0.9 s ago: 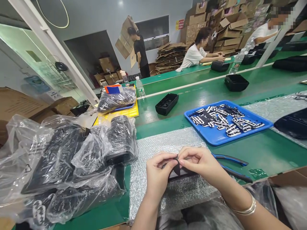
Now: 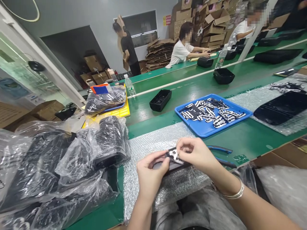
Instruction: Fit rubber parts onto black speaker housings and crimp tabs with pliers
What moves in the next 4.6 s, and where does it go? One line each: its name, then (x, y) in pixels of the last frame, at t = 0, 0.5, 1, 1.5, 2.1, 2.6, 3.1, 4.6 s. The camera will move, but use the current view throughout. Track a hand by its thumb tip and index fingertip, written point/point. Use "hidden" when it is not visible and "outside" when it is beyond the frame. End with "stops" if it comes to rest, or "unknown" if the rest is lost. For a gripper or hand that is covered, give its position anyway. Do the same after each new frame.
black rubber button strip: (172, 155) (180, 162) (175, 168) (171, 155) (176, 163) (166, 160) (165, 155) hidden
white backing paper: (176, 155) (184, 161) (183, 170) (226, 164) hidden hidden hidden hidden
left hand: (167, 158)/(166, 154) (189, 175)/(183, 155) (185, 175)/(182, 163) (165, 155)/(158, 147) (171, 165)/(164, 154) (153, 159)/(158, 152) (150, 154)/(157, 147) (165, 172)/(169, 169)
right hand: (180, 155)/(180, 156) (185, 164)/(188, 168) (182, 165)/(184, 172) (230, 170)/(233, 177) (183, 155)/(184, 165) (167, 160)/(164, 155) (165, 159)/(162, 155) (181, 161)/(183, 166)

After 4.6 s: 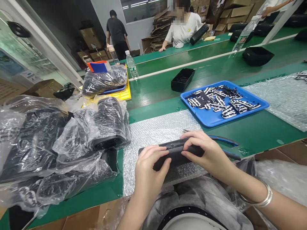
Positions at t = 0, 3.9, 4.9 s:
blue-handled needle-nose pliers: (218, 143) hidden (243, 125)

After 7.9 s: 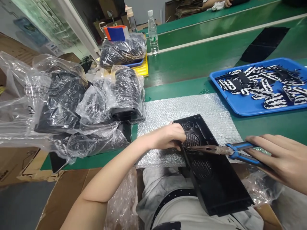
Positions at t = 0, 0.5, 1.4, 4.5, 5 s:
black speaker housing: (210, 166) (209, 163) (208, 163) (208, 162) (206, 159)
blue-handled needle-nose pliers: (231, 151) (235, 157) (232, 163) hidden hidden
left hand: (183, 149)/(179, 149) (183, 163)/(191, 153) (195, 167)/(187, 165) (194, 163)/(189, 167) (190, 158)/(187, 165)
right hand: (257, 151)/(245, 153) (265, 154)/(247, 153) (256, 155)/(251, 162) unknown

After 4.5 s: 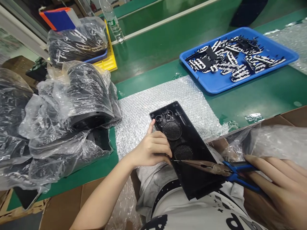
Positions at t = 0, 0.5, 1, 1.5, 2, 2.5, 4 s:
black speaker housing: (186, 151) (185, 148) (211, 103) (171, 130) (172, 130) (173, 129) (160, 70)
left hand: (174, 155)/(170, 161) (170, 151)/(168, 159) (172, 133)/(166, 138) (169, 134)/(163, 119) (173, 150)/(168, 127) (165, 147)/(164, 125) (128, 138)/(122, 126)

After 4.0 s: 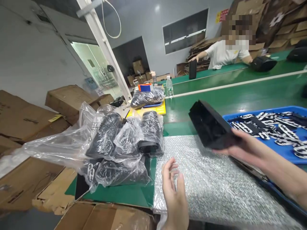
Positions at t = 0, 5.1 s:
black speaker housing: (211, 127) (228, 109)
black speaker housing: (150, 132) (208, 165)
right hand: (229, 121)/(213, 125) (243, 188)/(236, 168)

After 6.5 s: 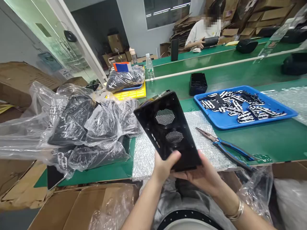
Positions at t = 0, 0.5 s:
black speaker housing: (168, 131) (192, 151)
left hand: (167, 146)/(164, 137) (176, 164)/(174, 140)
right hand: (196, 148)/(178, 151) (224, 99)/(221, 106)

